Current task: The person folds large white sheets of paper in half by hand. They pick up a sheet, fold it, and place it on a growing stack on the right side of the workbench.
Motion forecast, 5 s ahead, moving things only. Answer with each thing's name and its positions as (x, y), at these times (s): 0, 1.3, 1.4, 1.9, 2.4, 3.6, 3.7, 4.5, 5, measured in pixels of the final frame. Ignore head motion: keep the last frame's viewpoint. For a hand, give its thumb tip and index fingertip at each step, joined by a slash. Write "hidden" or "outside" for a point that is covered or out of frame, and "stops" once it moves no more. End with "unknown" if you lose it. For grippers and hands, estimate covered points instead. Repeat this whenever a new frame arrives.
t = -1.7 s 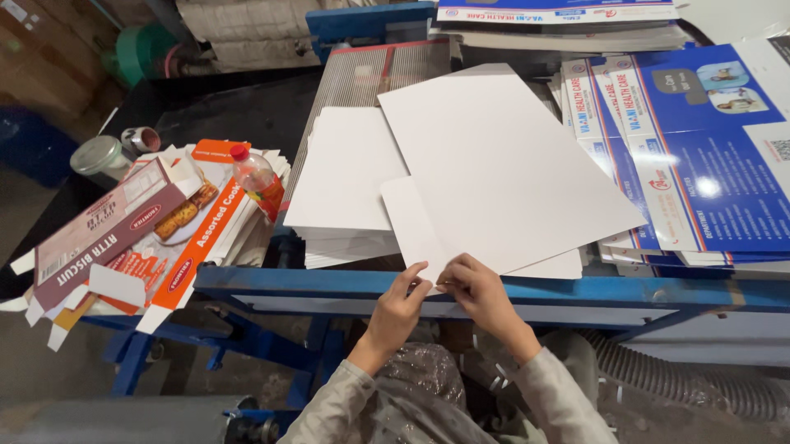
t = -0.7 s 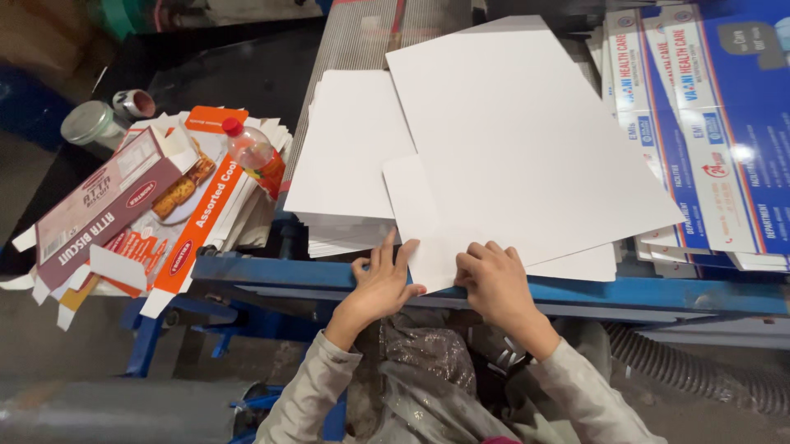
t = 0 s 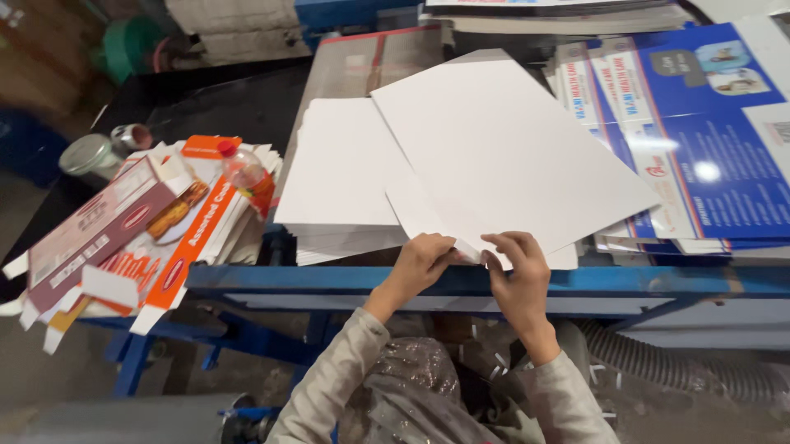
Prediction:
white folder sheet with blue printed side: (500, 160) (504, 161) (505, 160) (513, 163) (519, 163) (428, 155) (427, 155) (429, 158) (424, 153)
small white tape backing strip: hidden (480, 266) (476, 265) (584, 290) hidden hidden hidden hidden hidden
left hand: (459, 258)/(458, 253) (478, 276)/(474, 272) (476, 276)/(475, 272) (480, 271)/(475, 266) (492, 270)/(484, 262) (451, 199)/(453, 173) (451, 200)/(455, 179) (453, 210)/(453, 185) (438, 169)/(426, 148)
right hand: (483, 255)/(484, 244) (480, 262)/(474, 254) (479, 264)/(475, 255) (603, 296)/(609, 292) (603, 358)/(609, 344) (561, 217)/(571, 219) (559, 214)/(571, 213) (510, 187)/(533, 148) (527, 187)/(539, 150)

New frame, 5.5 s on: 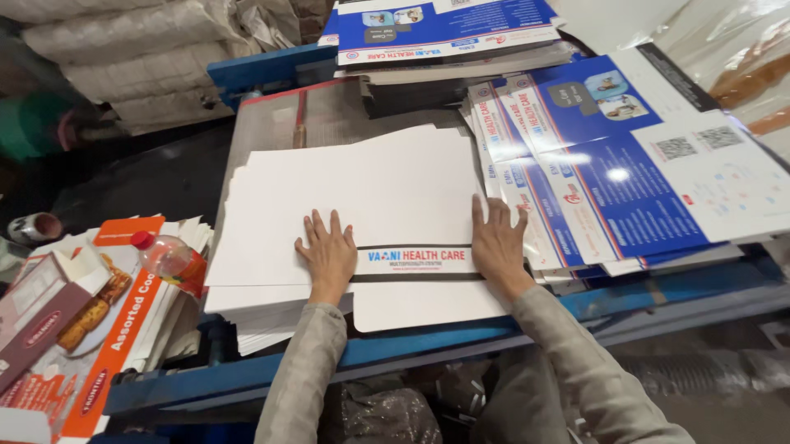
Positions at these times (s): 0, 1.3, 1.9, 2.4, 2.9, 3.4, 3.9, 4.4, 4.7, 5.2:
white folder sheet with blue printed side: (349, 212) (380, 258) (386, 313) (565, 196) (635, 151) (618, 162) (624, 167) stops
left hand: (350, 229)/(333, 213) (437, 312)/(436, 308) (349, 301)/(350, 292) (389, 298)/(341, 255) (381, 317)/(352, 286) (377, 319)/(356, 292) (409, 348)/(378, 286) (399, 323)/(386, 275) (390, 258)/(363, 242) (436, 236)/(421, 214)
right hand: (475, 233)/(467, 200) (447, 304)/(451, 303) (525, 360)/(522, 344) unknown

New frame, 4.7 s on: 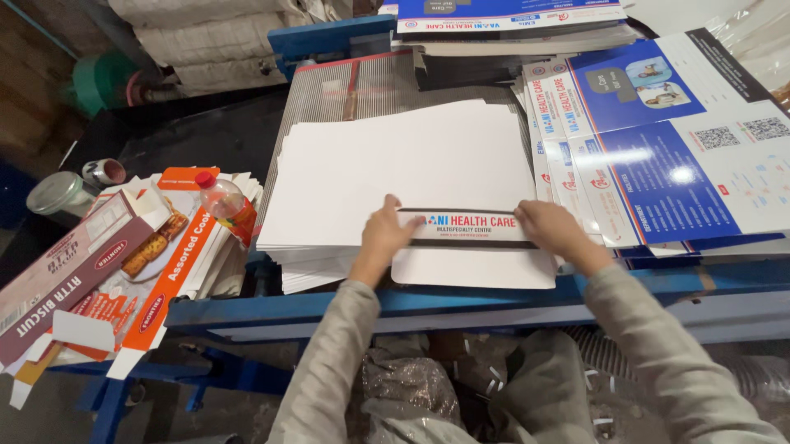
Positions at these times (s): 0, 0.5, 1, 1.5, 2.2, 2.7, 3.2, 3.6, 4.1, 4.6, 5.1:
white folder sheet with blue printed side: (401, 183) (395, 179) (403, 180) (399, 181) (398, 185) (416, 166) (409, 157) (407, 149) (410, 154) (409, 153) (401, 148)
left hand: (425, 221)/(400, 205) (471, 207)/(458, 185) (417, 198)/(405, 178) (481, 208)/(480, 178) (396, 242)/(386, 234) (384, 259)/(386, 228) (425, 268)/(418, 262) (430, 268)/(407, 231) (422, 279)/(404, 236) (425, 251)/(422, 245) (420, 251)/(422, 246)
right hand: (517, 213)/(523, 217) (514, 223)/(507, 189) (434, 210)/(429, 178) (518, 216)/(520, 180) (533, 233)/(536, 219) (436, 275)/(426, 265) (431, 261)/(427, 262) (430, 254)/(434, 239) (434, 266)/(431, 250) (434, 243)/(437, 233) (422, 248)/(422, 244)

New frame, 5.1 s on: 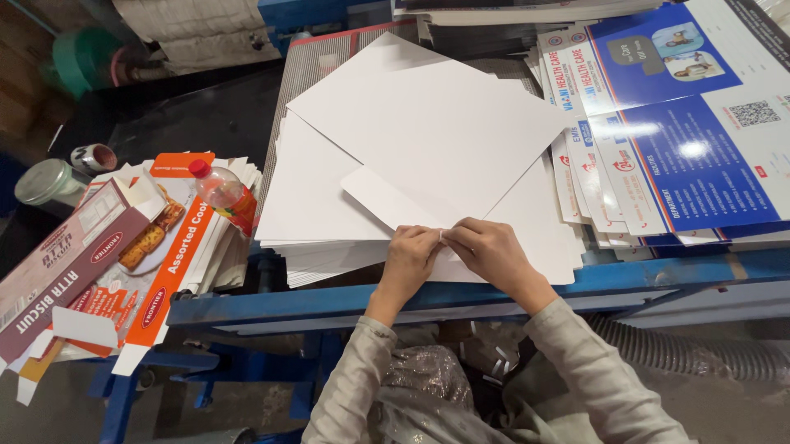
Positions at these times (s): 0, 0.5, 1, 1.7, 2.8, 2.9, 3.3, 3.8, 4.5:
white folder sheet with blue printed side: (426, 133) (415, 132) (415, 130) (413, 131) (426, 157) (432, 158) (402, 169) stops
left hand: (443, 242)/(444, 237) (444, 244)/(441, 241) (439, 240)/(439, 235) (435, 240)/(435, 236) (478, 262)/(470, 257) (485, 263)/(477, 261) (447, 220)/(421, 190) (440, 211)/(433, 184) (438, 215)/(432, 187)
right hand: (447, 241)/(447, 236) (447, 239)/(443, 233) (441, 239)/(443, 235) (439, 240)/(442, 234) (501, 269)/(504, 260) (499, 265)/(500, 259) (529, 246)/(534, 246) (503, 223)/(501, 204) (486, 198)/(495, 158)

